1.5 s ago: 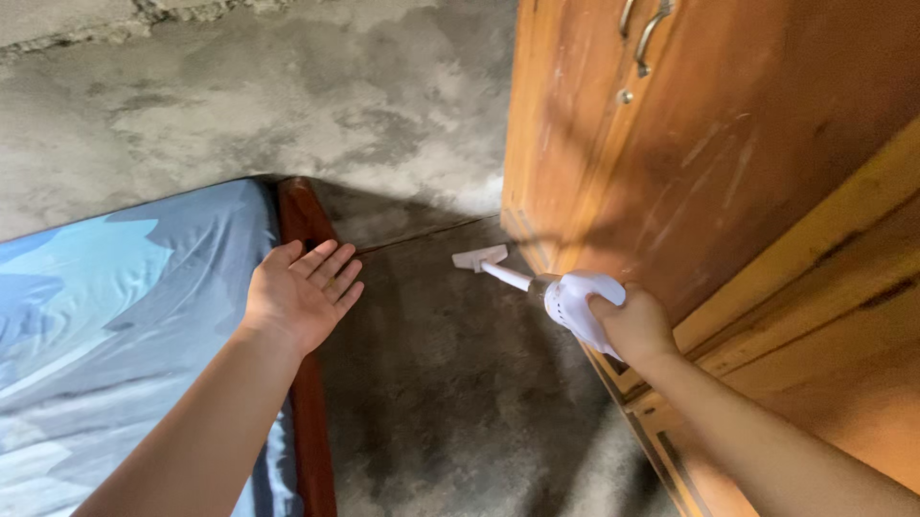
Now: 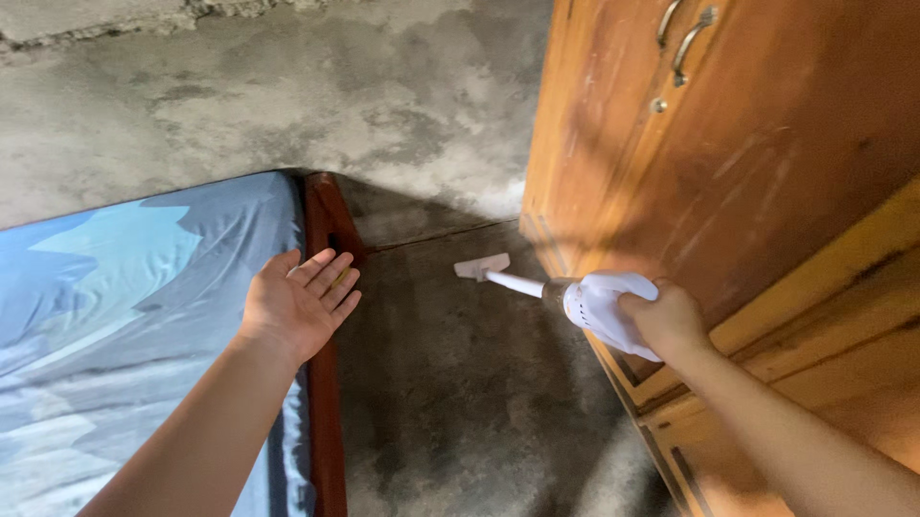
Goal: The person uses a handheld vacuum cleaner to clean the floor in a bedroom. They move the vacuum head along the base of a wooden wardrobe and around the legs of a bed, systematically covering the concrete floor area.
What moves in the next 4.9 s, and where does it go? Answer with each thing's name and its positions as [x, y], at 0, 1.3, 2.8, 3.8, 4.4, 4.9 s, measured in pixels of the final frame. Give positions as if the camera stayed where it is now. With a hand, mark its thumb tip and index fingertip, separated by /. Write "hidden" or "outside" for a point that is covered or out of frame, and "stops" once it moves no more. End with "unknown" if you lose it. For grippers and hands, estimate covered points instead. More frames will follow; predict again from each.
white handheld stick vacuum cleaner: [584, 303] [596, 291] [590, 305] [530, 293] [606, 316] [545, 302]
left hand: [294, 255]/[334, 250] [306, 255]/[342, 250] [329, 245]/[364, 245] [324, 246]/[358, 246] [333, 240]/[368, 240] [320, 248]/[355, 247]
right hand: [625, 299]/[635, 295] [647, 281]/[645, 282] [648, 307]/[649, 305] [556, 300]/[563, 298] [681, 323]/[673, 308] [595, 314]/[591, 303]

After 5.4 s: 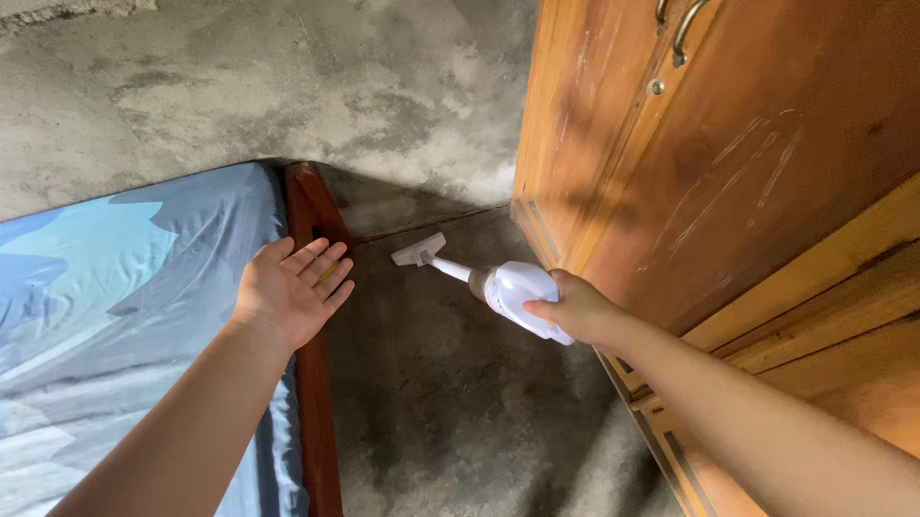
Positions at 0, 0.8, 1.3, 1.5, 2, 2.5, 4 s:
white handheld stick vacuum cleaner: [500, 289] [562, 310] [492, 300] [467, 290] [458, 293] [507, 300] [479, 290]
left hand: [288, 245]/[327, 240] [293, 244]/[331, 239] [270, 251]/[311, 244] [246, 260]/[290, 254] [218, 281]/[262, 273] [204, 275]/[248, 264] [125, 331]/[180, 306]
right hand: [526, 307]/[532, 289] [639, 314]/[628, 293] [535, 307]/[541, 288] [496, 299]/[513, 285] [481, 307]/[491, 296] [565, 283]/[558, 270] [498, 269]/[522, 273]

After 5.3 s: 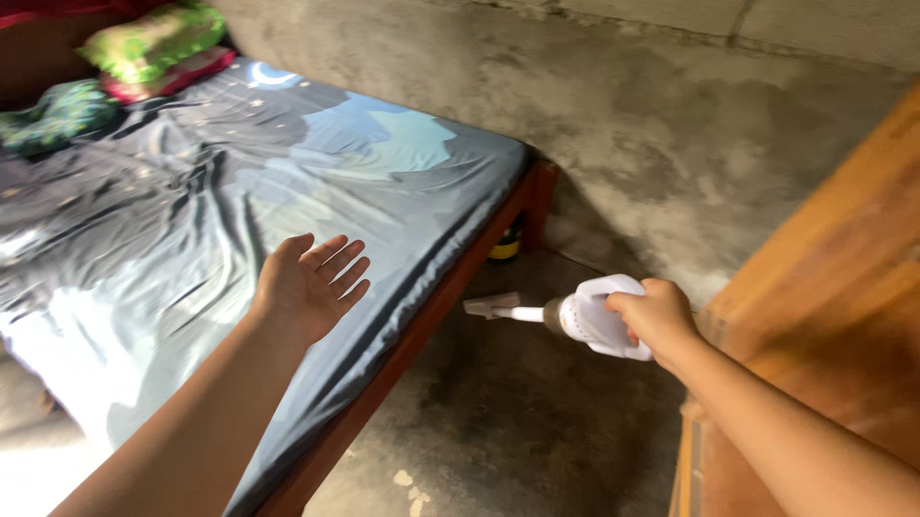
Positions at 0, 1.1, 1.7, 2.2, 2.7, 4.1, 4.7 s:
white handheld stick vacuum cleaner: [576, 316] [626, 323] [600, 342] [534, 333] [497, 295] [467, 225] [441, 224]
left hand: [311, 242]/[347, 239] [293, 252]/[334, 245] [302, 252]/[340, 246] [286, 239]/[323, 233] [266, 191]/[301, 189] [247, 277]/[263, 258] [188, 274]/[210, 259]
right hand: [612, 303]/[622, 307] [681, 284]/[686, 287] [682, 288]/[664, 282] [597, 275]/[577, 268] [533, 239]/[524, 235] [465, 184]/[447, 185] [432, 183]/[418, 184]

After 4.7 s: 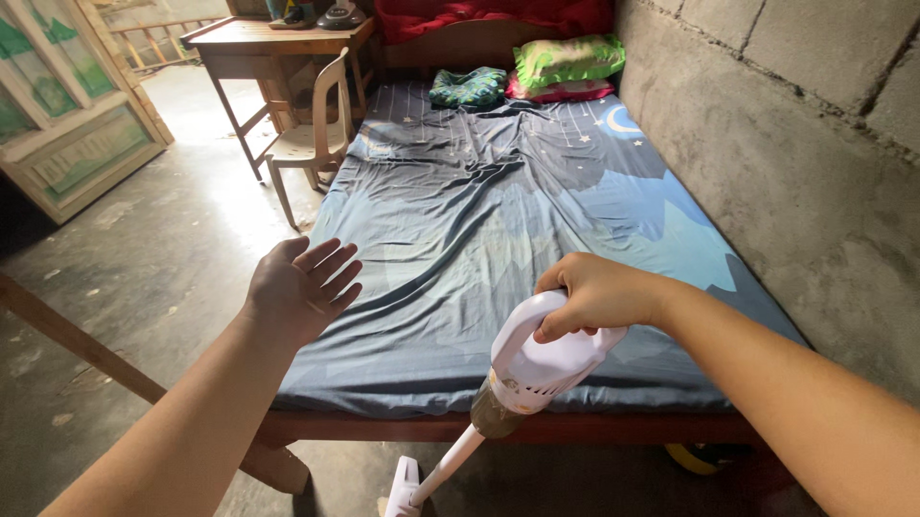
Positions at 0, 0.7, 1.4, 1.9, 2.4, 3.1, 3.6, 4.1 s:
white handheld stick vacuum cleaner: [517, 386] [528, 378] [560, 413] [572, 428] [478, 493] [529, 458] [614, 436] [696, 430]
left hand: [302, 245]/[340, 244] [286, 319]/[320, 303] outside/[266, 494] outside outside outside outside outside
right hand: [546, 340]/[545, 325] [537, 327]/[529, 314] [583, 373]/[562, 362] [599, 370]/[579, 363] [497, 462]/[501, 449] [553, 413]/[544, 397] [628, 370]/[630, 365] [719, 360]/[711, 350]

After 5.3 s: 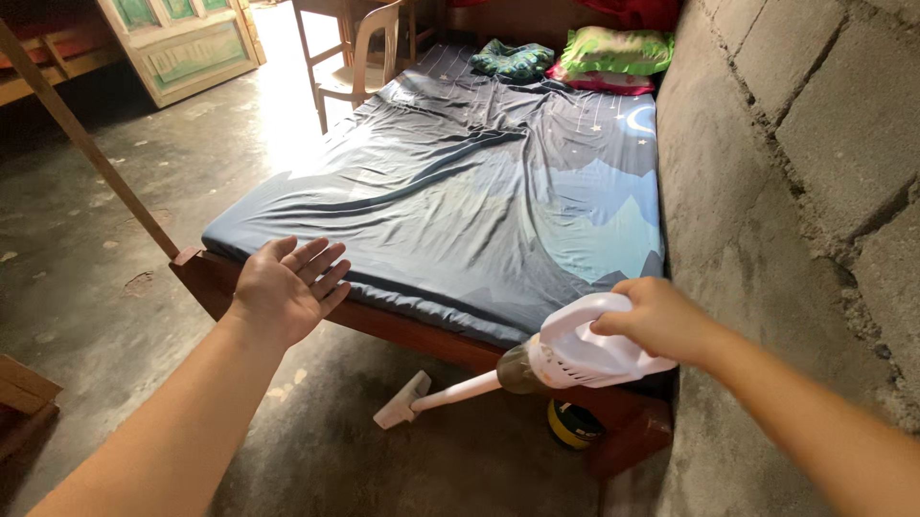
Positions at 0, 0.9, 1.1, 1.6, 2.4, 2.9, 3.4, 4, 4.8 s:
white handheld stick vacuum cleaner: [549, 360] [636, 381] [668, 394] [720, 413] [638, 394] [647, 393] [570, 384] [553, 372] [532, 352]
left hand: [290, 244]/[327, 242] [363, 222]/[396, 223] [391, 219]/[423, 221] [426, 213]/[457, 218] [409, 218]/[440, 222] [387, 221]/[420, 225] [369, 220]/[400, 223] [312, 237]/[347, 238] [232, 269]/[269, 262]
right hand: [594, 326]/[604, 321] [691, 348]/[699, 343] [733, 359]/[743, 354] [792, 381]/[810, 382] [697, 389]/[698, 386] [716, 365]/[718, 358] [625, 381]/[622, 372] [608, 364]/[603, 352] [572, 329]/[576, 324]

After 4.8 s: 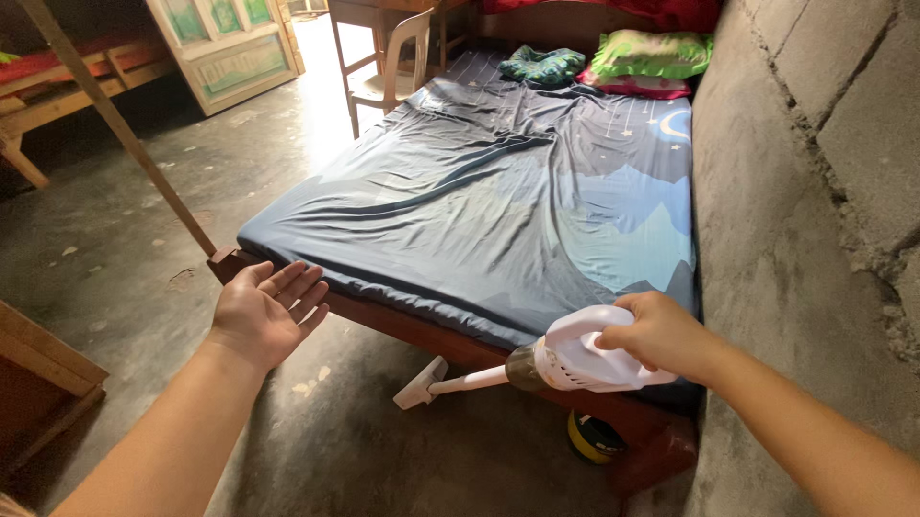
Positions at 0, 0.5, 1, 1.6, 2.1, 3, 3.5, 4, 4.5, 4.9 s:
white handheld stick vacuum cleaner: [555, 362] [543, 346] [511, 363] [477, 360] [490, 342] [444, 350] [428, 349] [411, 354] [394, 350] [370, 342]
left hand: [268, 269]/[302, 264] [248, 269]/[282, 264] [239, 271]/[273, 265] [191, 307]/[227, 299] [169, 328]/[208, 317] [122, 369]/[168, 352] [105, 386]/[151, 370] [67, 412]/[119, 390] [50, 430]/[104, 406] [30, 445]/[82, 422]
right hand: [596, 340]/[601, 336] [590, 318]/[586, 312] [553, 352]/[548, 346] [515, 352]/[516, 348] [529, 317]/[528, 315] [469, 337]/[474, 333] [452, 328]/[460, 332] [430, 351]/[441, 354] [412, 339]/[421, 341] [383, 337]/[393, 340]

